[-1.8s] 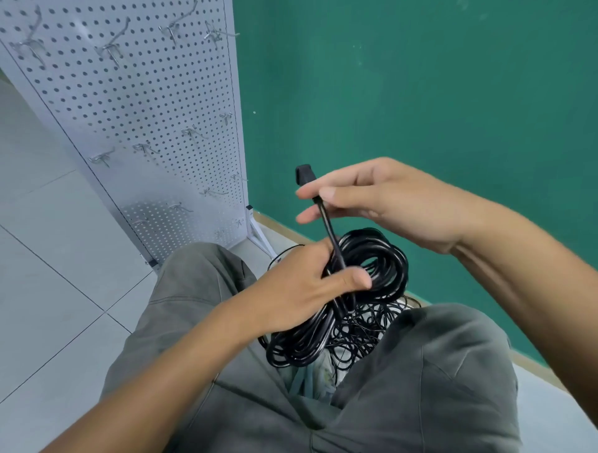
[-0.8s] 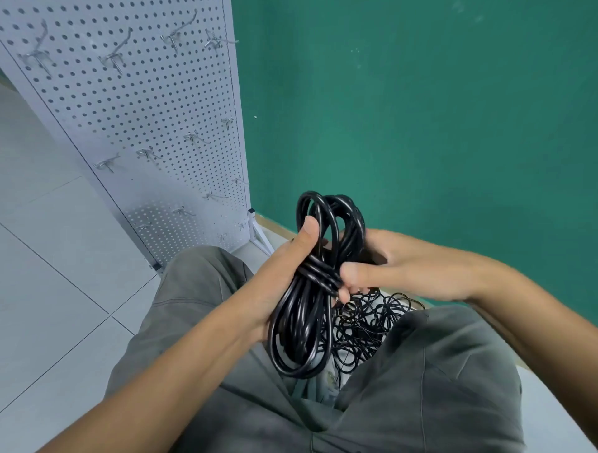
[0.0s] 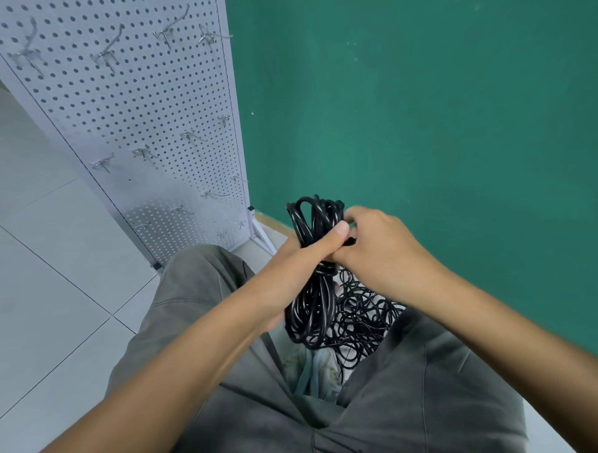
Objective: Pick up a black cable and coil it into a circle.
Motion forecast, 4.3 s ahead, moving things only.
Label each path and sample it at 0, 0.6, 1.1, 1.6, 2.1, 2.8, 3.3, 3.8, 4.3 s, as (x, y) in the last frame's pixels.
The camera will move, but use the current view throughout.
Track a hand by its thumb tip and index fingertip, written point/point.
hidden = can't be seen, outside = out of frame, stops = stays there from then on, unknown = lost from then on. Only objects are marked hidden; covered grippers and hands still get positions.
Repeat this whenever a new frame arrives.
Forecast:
black power cable: (320, 271) (307, 271) (328, 276) (315, 271) (304, 268) (312, 243) (326, 203) (325, 210) (328, 244)
left hand: (350, 220)/(349, 234) (335, 234)/(349, 254) (337, 241)/(363, 256) (325, 228)/(343, 235) (252, 212)/(339, 234) (289, 180)/(338, 181) (340, 197)/(340, 196) (349, 207)/(328, 214) (311, 191)/(351, 189)
right hand: (325, 246)/(340, 242) (364, 222)/(356, 226) (408, 209)/(440, 181) (357, 229)/(368, 191) (333, 234)/(336, 209) (346, 227)/(347, 209) (357, 221)/(347, 203) (358, 206)/(331, 223) (370, 201)/(338, 211)

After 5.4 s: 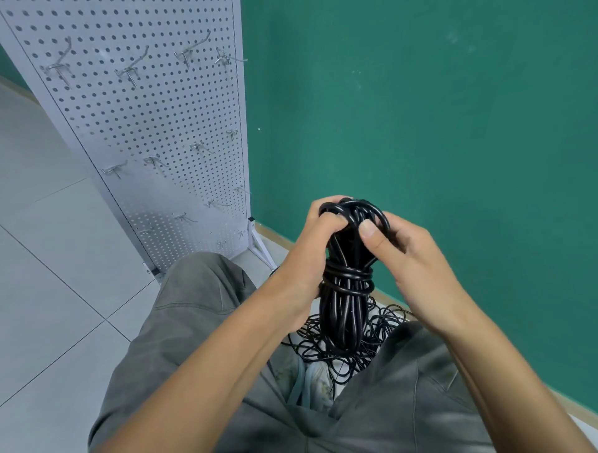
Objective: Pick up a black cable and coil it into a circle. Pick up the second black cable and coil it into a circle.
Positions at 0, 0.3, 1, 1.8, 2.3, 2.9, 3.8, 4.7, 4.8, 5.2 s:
black power cable: (348, 275) (345, 279) (350, 272) (310, 286) (304, 256) (273, 162) (246, 264) (240, 267) (245, 257) (245, 257)
black power cable: (374, 333) (374, 333) (374, 333) (374, 333) (374, 333) (374, 333) (374, 333) (311, 295) (310, 286) (327, 263)
left hand: (350, 220)/(359, 211) (342, 216)/(358, 216) (345, 210)/(343, 207) (316, 198)/(360, 222) (331, 217)/(340, 214) (279, 157)/(286, 171) (249, 267)/(247, 270) (253, 267)/(249, 265) (263, 254)/(260, 254) (308, 226)/(312, 227)
right hand: (354, 226)/(343, 228) (354, 234)/(345, 233) (356, 224)/(372, 190) (338, 227)/(329, 214) (347, 193)/(330, 202) (304, 163)/(306, 160) (280, 276)/(279, 275) (274, 252)/(270, 259) (282, 239)/(276, 247) (321, 195)/(310, 207)

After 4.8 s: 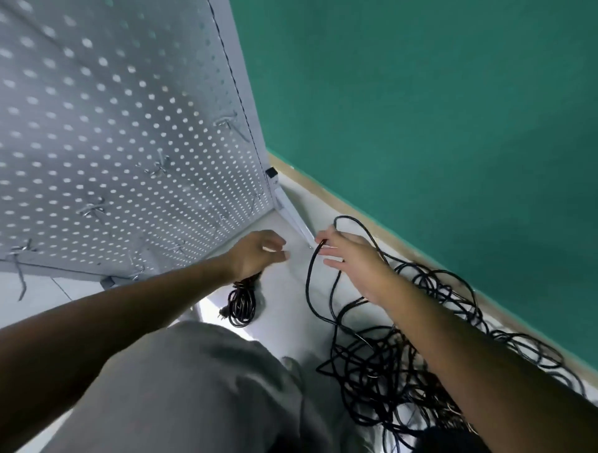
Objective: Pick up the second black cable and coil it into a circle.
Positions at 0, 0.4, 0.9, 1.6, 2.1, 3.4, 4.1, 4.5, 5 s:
black power cable: (383, 341) outside hidden hidden hidden hidden hidden hidden hidden
left hand: (291, 255)/(287, 249) (417, 281)/(421, 269) unknown
right hand: (329, 228)/(316, 241) (500, 186)/(435, 219) unknown

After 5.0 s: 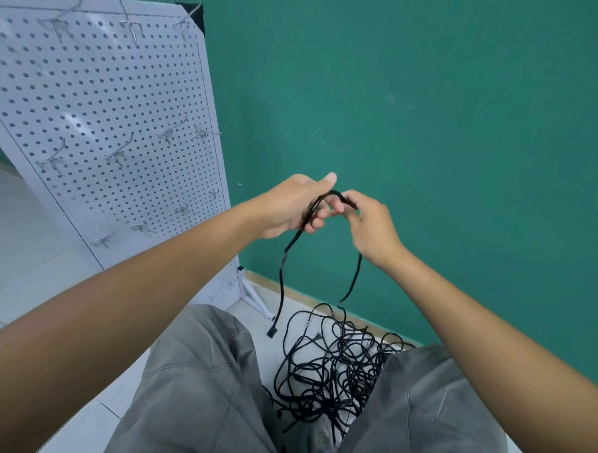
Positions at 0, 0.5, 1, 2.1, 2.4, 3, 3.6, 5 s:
black power cable: (327, 196) (349, 205) (318, 202) (297, 222) (240, 267) (101, 271) (129, 300) (259, 315)
left hand: (335, 176)/(339, 209) (310, 225)/(316, 234) (308, 213)/(313, 227) (276, 239)/(295, 224) (244, 281)/(274, 252) (91, 250)/(113, 276) (130, 266)/(138, 298) (261, 304)/(284, 319)
right hand: (342, 207)/(335, 209) (387, 222)/(379, 217) (342, 199)/(332, 198) (325, 231)/(322, 238) (268, 265)/(266, 272) (209, 322)/(197, 356) (255, 336)/(236, 326) (285, 235)/(260, 257)

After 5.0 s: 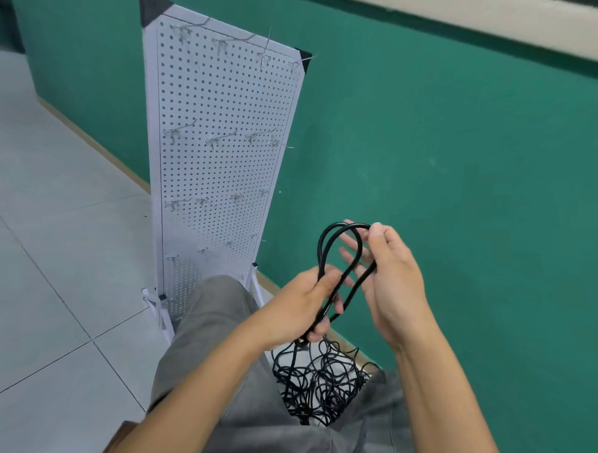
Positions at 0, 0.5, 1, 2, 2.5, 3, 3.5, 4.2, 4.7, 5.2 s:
black power cable: (336, 276) (329, 286) (328, 278) (220, 228) (299, 258) (292, 254) (332, 277) (332, 285) (321, 284) (301, 265)
left hand: (337, 270)/(344, 287) (357, 299)/(336, 318) (339, 261)/(335, 297) (229, 220)/(234, 232) (308, 246)/(312, 267) (316, 257)/(312, 253) (336, 274)/(349, 277) (349, 293)/(349, 318) (342, 281)/(330, 309) (312, 247)/(308, 277)
right hand: (374, 227)/(354, 236) (354, 236)/(326, 227) (356, 226)/(327, 225) (281, 315)/(266, 306) (295, 287)/(327, 284) (329, 281)/(332, 286) (364, 240)/(356, 259) (340, 230)/(349, 217) (338, 227)/(321, 225) (341, 231)/(315, 227)

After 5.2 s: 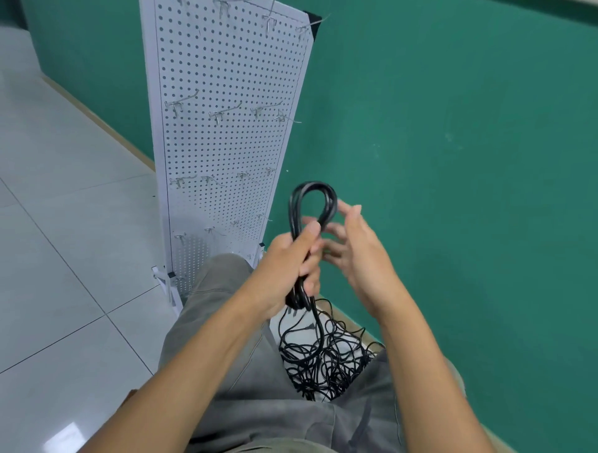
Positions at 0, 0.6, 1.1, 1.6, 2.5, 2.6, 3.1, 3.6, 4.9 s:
black power cable: (306, 241) (192, 201) (283, 219) (308, 236) (334, 257) (336, 260) (333, 260) (263, 216) (313, 248)
left hand: (318, 222)/(314, 254) (187, 180)/(209, 202) (290, 201)/(295, 241) (330, 218)/(342, 245) (350, 261)/(346, 266) (354, 266)/(349, 275) (355, 266)/(351, 286) (272, 196)/(276, 231) (331, 237)/(328, 263)
right hand: (349, 205)/(322, 202) (285, 274)/(276, 277) (306, 247)/(308, 238) (313, 237)/(337, 229) (355, 209)/(351, 223) (352, 202)/(351, 217) (355, 207)/(358, 205) (305, 264)/(268, 276) (310, 269)/(347, 252)

